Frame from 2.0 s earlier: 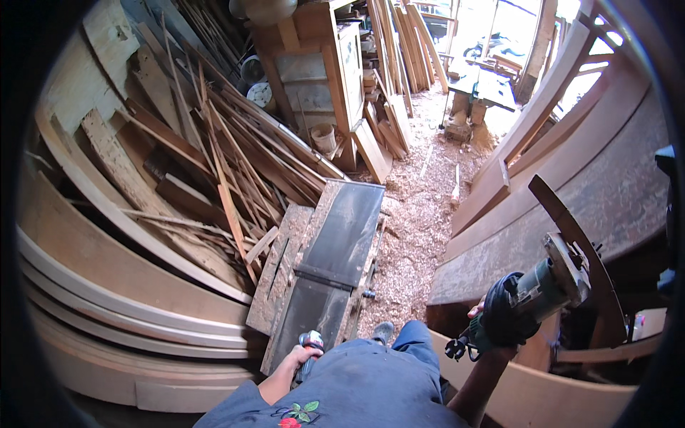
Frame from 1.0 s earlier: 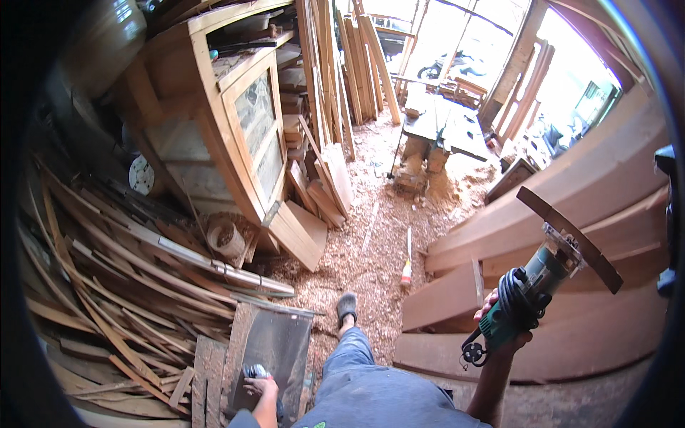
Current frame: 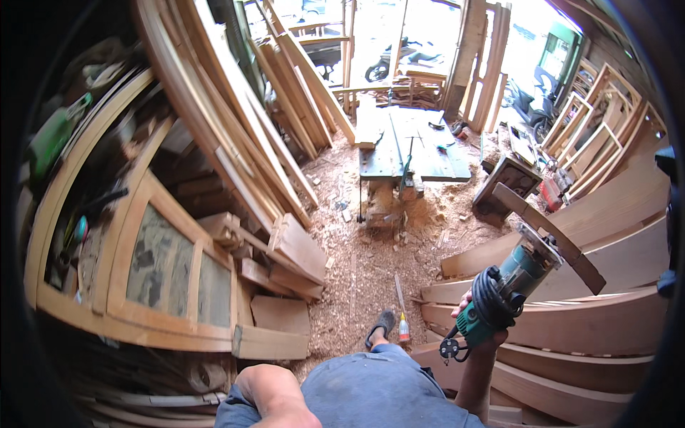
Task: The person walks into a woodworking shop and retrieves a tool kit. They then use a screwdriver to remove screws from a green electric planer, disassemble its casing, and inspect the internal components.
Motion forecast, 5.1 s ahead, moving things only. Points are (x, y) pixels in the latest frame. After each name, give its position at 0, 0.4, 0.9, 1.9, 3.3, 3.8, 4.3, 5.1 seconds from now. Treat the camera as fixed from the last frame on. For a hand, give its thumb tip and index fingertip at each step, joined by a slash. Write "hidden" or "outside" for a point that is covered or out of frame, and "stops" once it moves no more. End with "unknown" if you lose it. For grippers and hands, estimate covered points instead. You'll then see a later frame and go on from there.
green electric trim router: (506, 287) (509, 228) (494, 177) (442, 110) (443, 110) (447, 116) (445, 118) (448, 122)
router base with wooden guide fence: (543, 244) (534, 196) (508, 155) (421, 92) (423, 97) (432, 102) (438, 108) (439, 110)
right hand: (504, 337)/(473, 289) (513, 265)/(488, 233) (492, 189)/(486, 183) (488, 120)/(483, 125) (465, 144)/(467, 147) (467, 141)/(463, 138) (464, 123)/(465, 120) (477, 115)/(478, 120)

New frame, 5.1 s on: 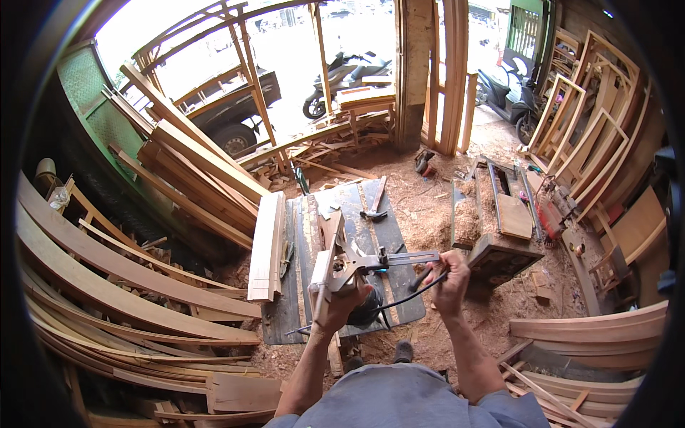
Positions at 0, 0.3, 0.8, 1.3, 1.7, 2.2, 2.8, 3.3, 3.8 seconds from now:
green electric trim router: (358, 294) (340, 279) (343, 272) (399, 296) (382, 284) (380, 298) (374, 284) (332, 258) (364, 290)
router base with wooden guide fence: (338, 267) (302, 258) (327, 257) (362, 243) (344, 246) (356, 262) (330, 236) (270, 226) (323, 246)
left hand: (365, 284)/(356, 280) (325, 264)/(316, 262) (352, 272)/(334, 258) (359, 267)/(392, 249) (365, 275)/(352, 243) (377, 292)/(366, 258) (361, 266)/(350, 241) (290, 242)/(300, 231) (339, 264)/(335, 249)
right hand: (424, 262)/(426, 272) (408, 366)/(416, 359) (479, 329)/(482, 333) (431, 303)/(403, 306) (473, 322)/(458, 319) (469, 302)/(463, 287) (417, 357)/(417, 355) (494, 320)/(499, 313) (432, 297)/(426, 301)

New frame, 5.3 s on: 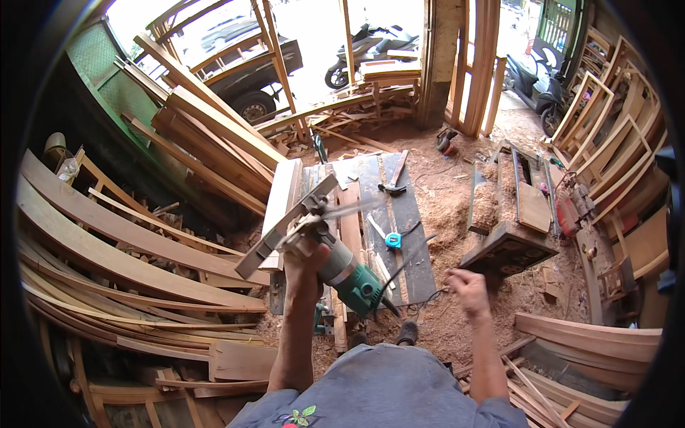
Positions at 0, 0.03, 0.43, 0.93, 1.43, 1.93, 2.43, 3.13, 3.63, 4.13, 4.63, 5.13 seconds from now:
green electric trim router: (345, 271) (341, 271) (322, 256) (384, 274) (395, 272) (392, 268) (403, 271) (382, 265) (365, 274) (370, 260) (364, 263) hidden
router base with wooden guide fence: (300, 225) (304, 226) (281, 228) (378, 252) (390, 238) (385, 235) (391, 236) (376, 232) (361, 254) (360, 242) (349, 248) hidden
left hand: (322, 241)/(323, 233) (325, 245)/(321, 237) (302, 234)/(291, 230) (400, 274)/(381, 256) (401, 277)/(380, 254) (397, 281)/(367, 261) (405, 284)/(372, 264) (369, 281)/(342, 258) (311, 359)/(307, 362) (364, 380)/(366, 377) (355, 393)/(356, 394) (318, 416)/(323, 413)
right hand: (446, 283)/(443, 285) (464, 269)/(460, 272) (491, 300)/(500, 294) (378, 305)/(384, 272) (389, 298)/(387, 269) (386, 295)/(380, 272) (391, 300)/(378, 276) (381, 283)/(383, 263) (377, 276)/(385, 257) (384, 262)/(393, 244) (383, 259)/(391, 244) (299, 332)/(300, 322)

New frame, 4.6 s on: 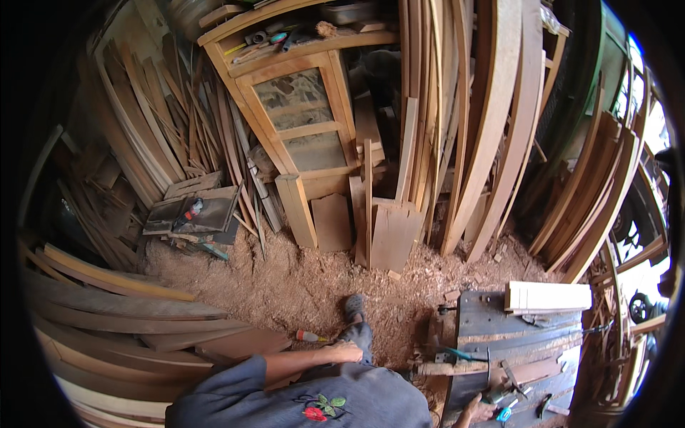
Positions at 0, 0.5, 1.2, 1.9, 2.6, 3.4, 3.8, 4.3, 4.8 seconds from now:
plastic tub of hand tools: (351, 13) (351, 13) (351, 13) (351, 13) (353, 12) (339, 72) (397, 200) (443, 296) (472, 312)
screwdriver with red-capped wooden handle: hidden hidden hidden hidden hidden (344, 70) (399, 206) (442, 306) (470, 322)
chisel with frayed wooden handle: (325, 29) (325, 29) (325, 29) (299, 29) (303, 34) stops
left hand: (357, 362)/(355, 361) (333, 317)/(335, 321) (309, 253)/(307, 254) (325, 255)/(325, 259) (322, 252)/(323, 257) (281, 80)/(315, 85) (358, 192)/(377, 189) (423, 276)/(430, 276) (454, 290)/(461, 289)
right hand: (483, 397)/(495, 405) (432, 315)/(442, 316) (352, 95)/(359, 83) (300, 43)/(298, 30) (338, 19)/(341, 8) (332, 133)/(336, 123) (365, 240)/(418, 229) (438, 328)/(437, 321) (456, 334)/(452, 341)

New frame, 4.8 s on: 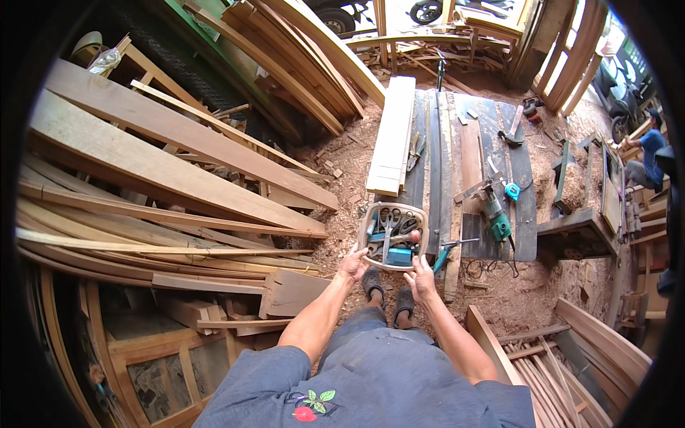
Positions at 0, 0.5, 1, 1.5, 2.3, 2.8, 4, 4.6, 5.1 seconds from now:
green electric trim router: (495, 214) (495, 214) (495, 214) (495, 214) (495, 214) (486, 214) (525, 228) (506, 218) (507, 221)
router base with wooden guide fence: (479, 190) (479, 190) (479, 190) (479, 190) (479, 190) (484, 188) (552, 185) (538, 167) (542, 176)
screwdriver with red-capped wooden handle: (404, 238) (412, 238) (411, 240) hidden hidden hidden (567, 246) (547, 254) (537, 257)
left hand: (366, 249)/(365, 238) (338, 288)/(338, 292) (322, 288)/(323, 292) (340, 261)/(344, 264) (328, 223)/(332, 226) (337, 281)/(339, 281) (524, 248)/(519, 233) (510, 232)/(492, 214) (509, 237)/(495, 219)
right hand: (415, 256)/(422, 253) (387, 231)/(395, 225) (401, 240)/(405, 239) (415, 243)/(417, 241) (504, 229)/(513, 230) (476, 223)/(486, 208) (562, 241)/(544, 245) (547, 275)/(543, 257) (538, 272)/(528, 262)

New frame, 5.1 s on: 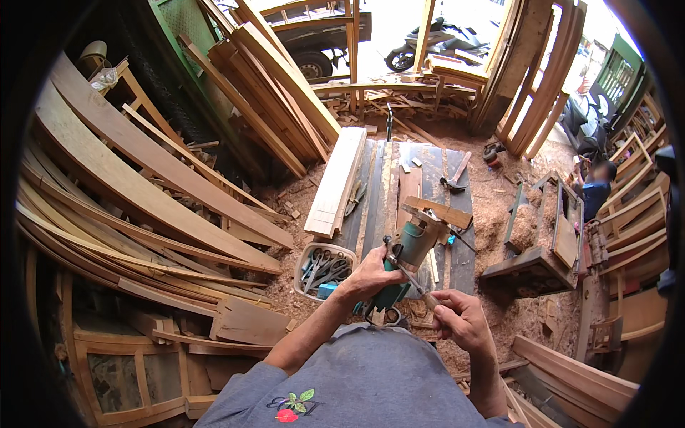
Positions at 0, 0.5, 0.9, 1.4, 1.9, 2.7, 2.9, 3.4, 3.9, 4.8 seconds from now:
green electric trim router: (405, 261) (407, 267) (402, 272) (402, 270) (404, 272) (388, 263) (368, 262) (383, 243) (385, 269) (460, 289)
router base with wooden guide fence: (430, 218) (435, 232) (425, 237) (424, 235) (425, 237) (405, 225) (382, 215) (386, 201) (372, 231) (473, 186)
screwdriver with red-capped wooden handle: (424, 293) (427, 301) (427, 294) (431, 292) (432, 290) (441, 280) (442, 292) (459, 256) stops
left hand: (410, 276)/(404, 260) (412, 285)/(400, 263) (412, 287)/(389, 271) (412, 284)/(389, 270) (416, 285)/(392, 271) (401, 272)/(386, 268) (382, 267)/(371, 264) (392, 264)/(377, 231) (381, 253)/(370, 233) (458, 202)/(455, 185)
right hand: (438, 308)/(430, 299) (440, 313)/(431, 307) (434, 315)/(437, 295) (439, 304)/(443, 292) (438, 300)/(444, 290) (435, 291)/(443, 286) (431, 281)/(442, 280) (375, 289)/(381, 240) (386, 306)/(398, 264) (456, 328)/(452, 303)

